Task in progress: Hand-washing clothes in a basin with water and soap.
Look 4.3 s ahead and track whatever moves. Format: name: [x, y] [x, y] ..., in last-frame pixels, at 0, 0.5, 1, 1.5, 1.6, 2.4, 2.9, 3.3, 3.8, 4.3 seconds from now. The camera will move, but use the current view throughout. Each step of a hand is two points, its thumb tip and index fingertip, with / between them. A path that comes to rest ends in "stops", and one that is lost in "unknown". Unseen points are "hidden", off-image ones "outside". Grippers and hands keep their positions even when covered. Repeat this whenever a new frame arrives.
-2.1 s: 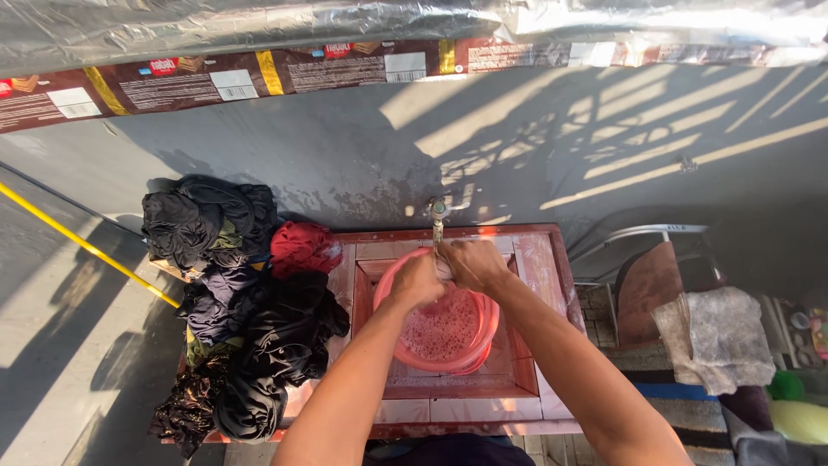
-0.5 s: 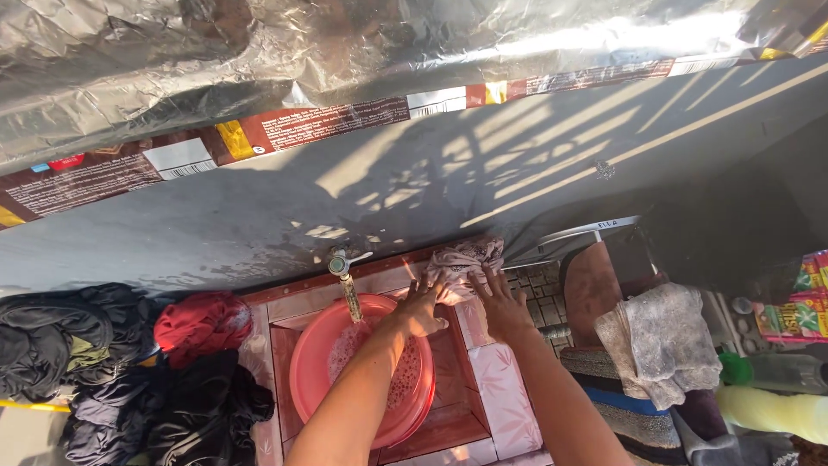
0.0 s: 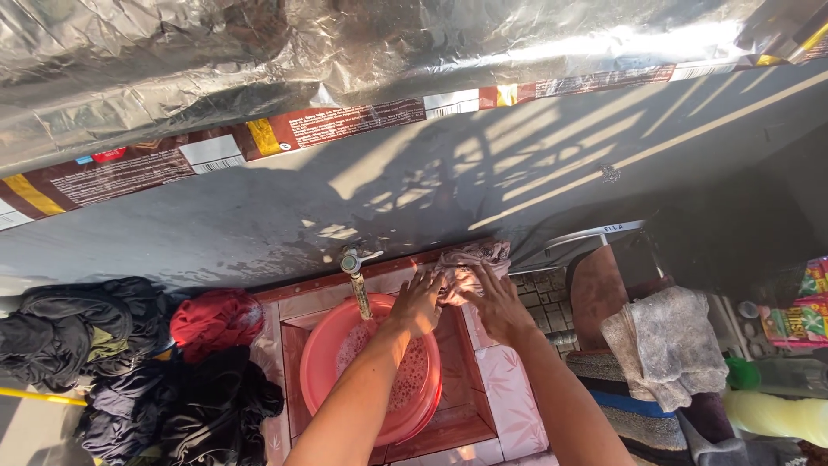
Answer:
left hand: [435, 312]/[440, 271] [430, 323]/[436, 287] [417, 347]/[431, 295] [336, 363]/[339, 341] [312, 375]/[316, 353] outside/[175, 447] outside/[156, 457] outside outside outside
right hand: [490, 310]/[459, 281] [468, 314]/[459, 281] [456, 311]/[452, 293] [390, 335]/[382, 323] [366, 338]/[362, 330] [244, 430]/[231, 408] [208, 442]/[184, 400] [202, 437]/[196, 420] [203, 434]/[200, 419] [214, 435]/[204, 414]

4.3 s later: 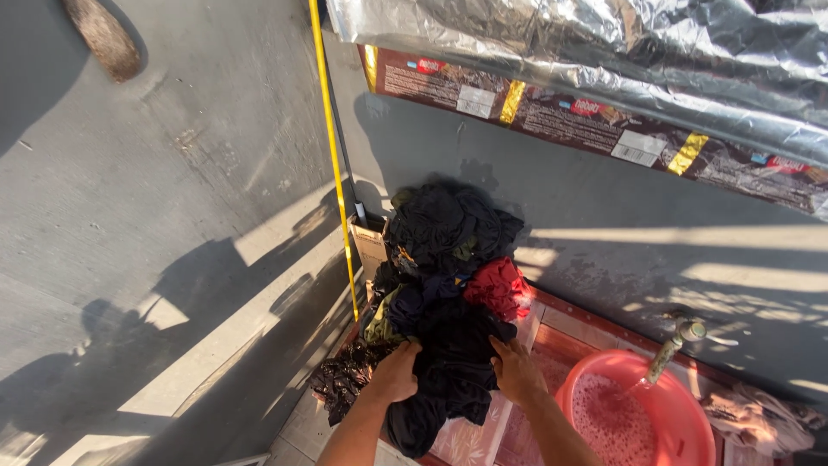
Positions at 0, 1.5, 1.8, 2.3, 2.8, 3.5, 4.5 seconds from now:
dark navy garment: [422, 302] [465, 296] [574, 290] [705, 327] outside [780, 447] outside
left hand: [410, 381]/[416, 342] [494, 277]/[497, 275] [592, 262]/[595, 256] [767, 280]/[805, 265] outside [820, 377]/outside outside
right hand: [495, 360]/[492, 337] [597, 400]/[594, 379] [573, 362]/[577, 334] [637, 345]/[715, 314] [756, 427]/outside outside outside

